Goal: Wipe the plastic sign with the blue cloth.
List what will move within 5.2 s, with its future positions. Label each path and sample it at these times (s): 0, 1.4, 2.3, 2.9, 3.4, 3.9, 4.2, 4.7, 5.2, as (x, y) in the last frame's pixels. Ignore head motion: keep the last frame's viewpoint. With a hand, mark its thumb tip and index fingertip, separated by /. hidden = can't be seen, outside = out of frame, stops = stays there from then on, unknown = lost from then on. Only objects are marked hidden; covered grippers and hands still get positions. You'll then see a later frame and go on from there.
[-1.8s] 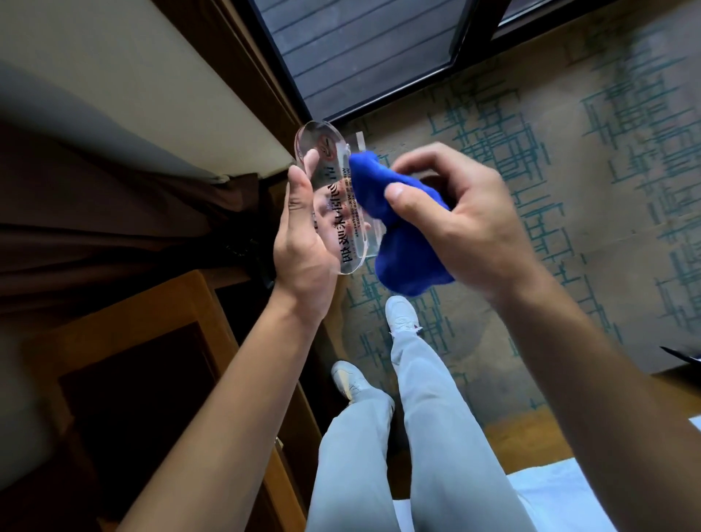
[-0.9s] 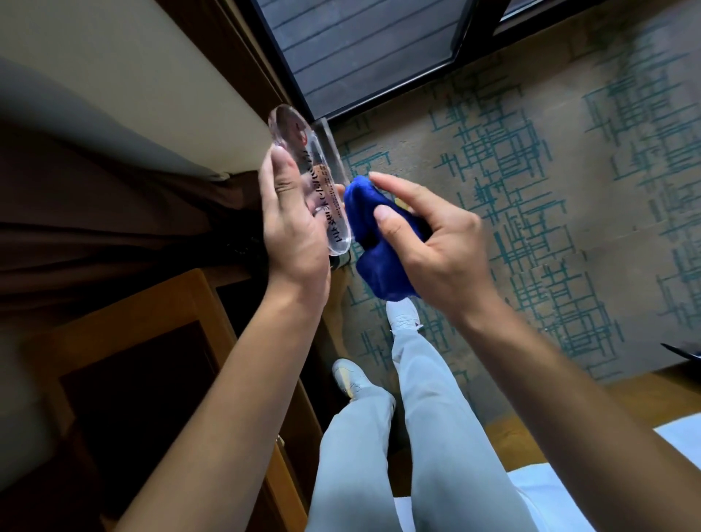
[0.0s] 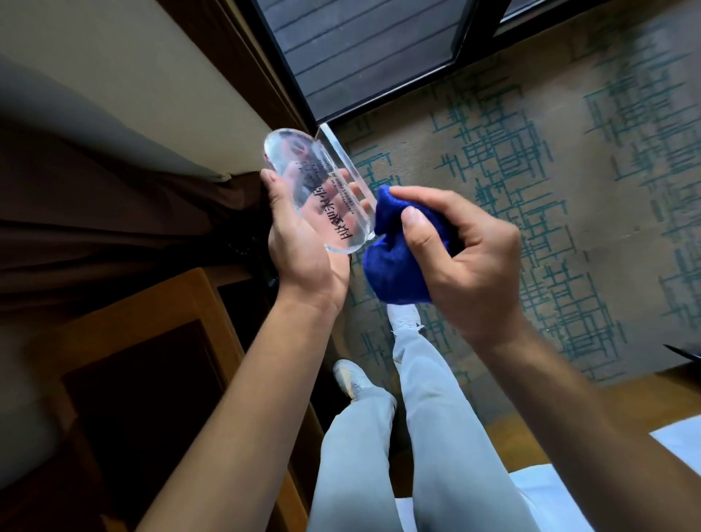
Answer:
clear plastic no-smoking sign: (321, 189) (356, 154) (378, 237) (389, 260) (398, 266) (362, 235) (360, 190) (345, 194) (364, 181)
blue cloth: (401, 250) (382, 266) (470, 224) (413, 203) (489, 184) (503, 200) (422, 217) (429, 175) (416, 187)
left hand: (270, 174)/(313, 161) (364, 174)/(307, 136) (339, 213)/(362, 252) (367, 222)/(350, 277) (381, 235)/(394, 291) (346, 223)/(365, 281) (344, 207)/(380, 242) (349, 220)/(374, 247) (333, 190)/(371, 226)
right hand: (413, 213)/(401, 194) (382, 206)/(384, 223) (455, 159)/(453, 170) (397, 210)/(394, 186) (457, 142)/(443, 142) (472, 147)/(467, 162) (410, 166)/(396, 160) (425, 122)/(413, 124) (410, 131)/(386, 131)

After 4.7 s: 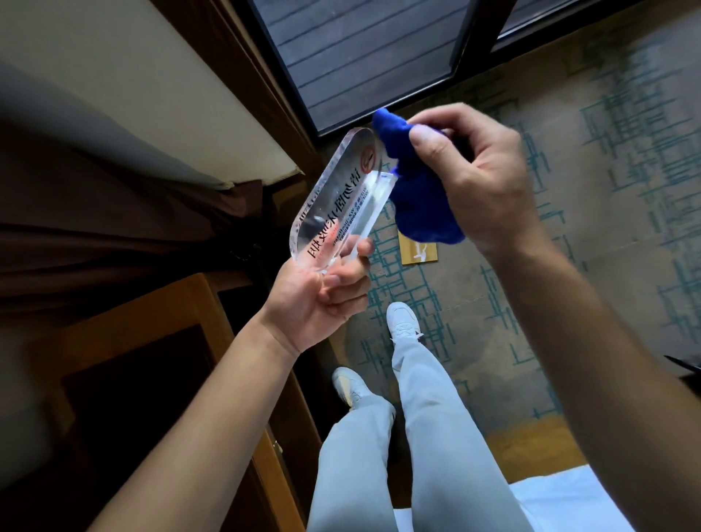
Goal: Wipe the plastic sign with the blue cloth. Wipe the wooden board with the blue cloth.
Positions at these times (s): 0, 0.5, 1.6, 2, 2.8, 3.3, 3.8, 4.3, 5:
clear plastic no-smoking sign: (342, 202) (366, 187) (321, 161) (385, 230) (383, 241) (388, 239) (388, 231) (384, 242) (384, 242)
blue cloth: (422, 184) (409, 195) (428, 249) (422, 237) (431, 277) (448, 284) (433, 267) (440, 250) (445, 256)
left hand: (345, 227)/(369, 253) (330, 197)/(367, 233) (289, 172)/(312, 207) (353, 226)/(356, 259) (364, 244)/(363, 238) (377, 238)/(375, 239) (378, 233)/(372, 229) (396, 239)/(393, 233) (405, 241)/(407, 237)
right hand: (417, 134)/(406, 136) (403, 143)/(380, 142) (446, 214)/(418, 210) (405, 167)/(409, 205) (424, 244)/(425, 256) (449, 273)/(447, 269) (433, 258)/(433, 255) (443, 241)/(443, 237) (450, 247)/(451, 243)

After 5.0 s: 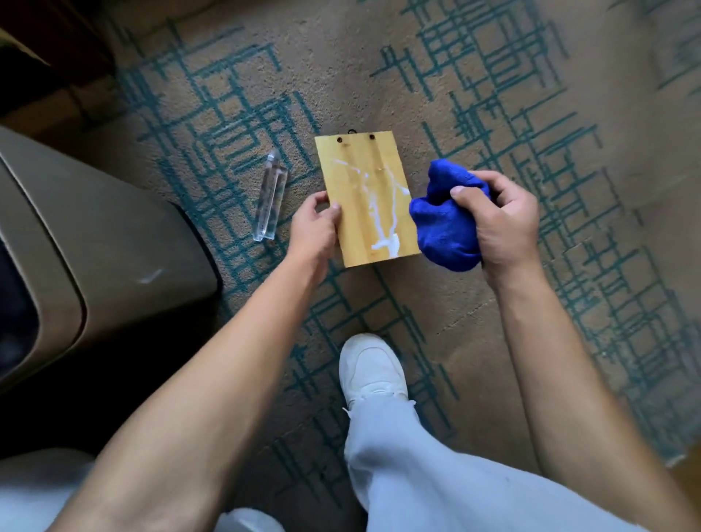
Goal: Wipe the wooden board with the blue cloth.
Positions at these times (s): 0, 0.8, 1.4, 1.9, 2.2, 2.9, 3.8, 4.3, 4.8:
blue cloth: (447, 217) (395, 157) (385, 207) (369, 219) (406, 133) (426, 128) (392, 340) (466, 271) (454, 251)
wooden clipboard: (368, 199) (384, 241) (370, 196) (369, 186) (396, 218) (409, 247) (364, 189) (389, 206) (386, 210)
left hand: (335, 206)/(339, 197) (331, 219)/(345, 198) (318, 182)/(337, 168) (318, 185)/(330, 161) (336, 199)/(345, 176) (357, 204)/(379, 183) (314, 175)/(336, 192) (338, 207)/(355, 203) (354, 225)/(349, 219)
right hand: (457, 192)/(458, 181) (385, 173)/(385, 125) (398, 229)/(390, 190) (383, 236)/(374, 208) (411, 130)/(405, 107) (421, 92)/(403, 63) (400, 320)/(381, 334) (428, 205)/(424, 222) (412, 210)/(418, 212)

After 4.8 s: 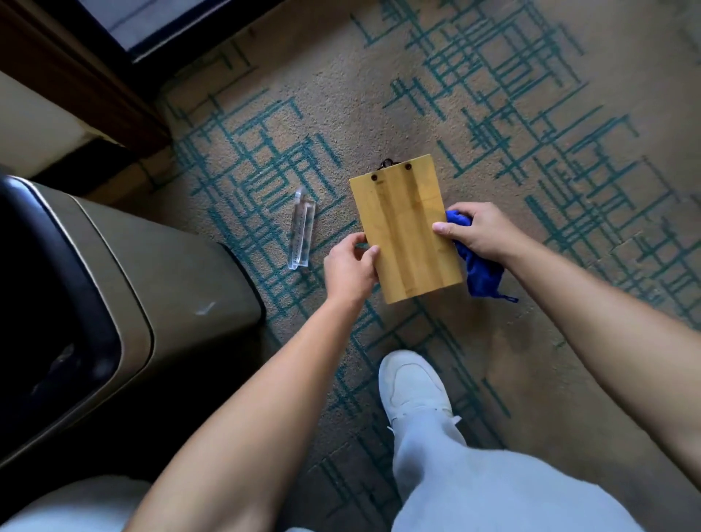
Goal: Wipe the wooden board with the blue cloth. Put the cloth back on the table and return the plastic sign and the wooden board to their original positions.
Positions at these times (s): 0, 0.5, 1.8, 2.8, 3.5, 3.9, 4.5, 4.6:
blue cloth: (479, 261) (459, 250) hidden hidden hidden hidden hidden hidden
wooden clipboard: (406, 228) (396, 224) (388, 222) stops
left hand: (377, 245)/(373, 240) (366, 236)/(362, 234) unknown
right hand: (431, 226)/(438, 227) (418, 219)/(427, 208) unknown

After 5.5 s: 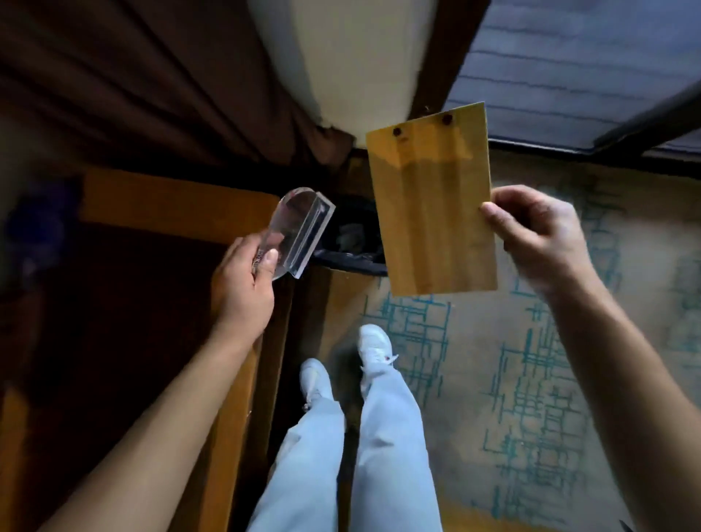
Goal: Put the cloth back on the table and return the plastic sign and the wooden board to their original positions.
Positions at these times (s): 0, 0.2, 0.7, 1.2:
clear plastic no-smoking sign: (296, 234) (183, 304) (73, 496) (66, 500)
wooden clipboard: (434, 202) (303, 215) (119, 341) (113, 366)
left hand: (268, 252)/(272, 238) (164, 330)/(164, 312) outside/(64, 530) (49, 524)/(48, 510)
right hand: (485, 208)/(481, 208) (354, 195)/(349, 192) (135, 304)/(137, 298) (122, 334)/(132, 326)

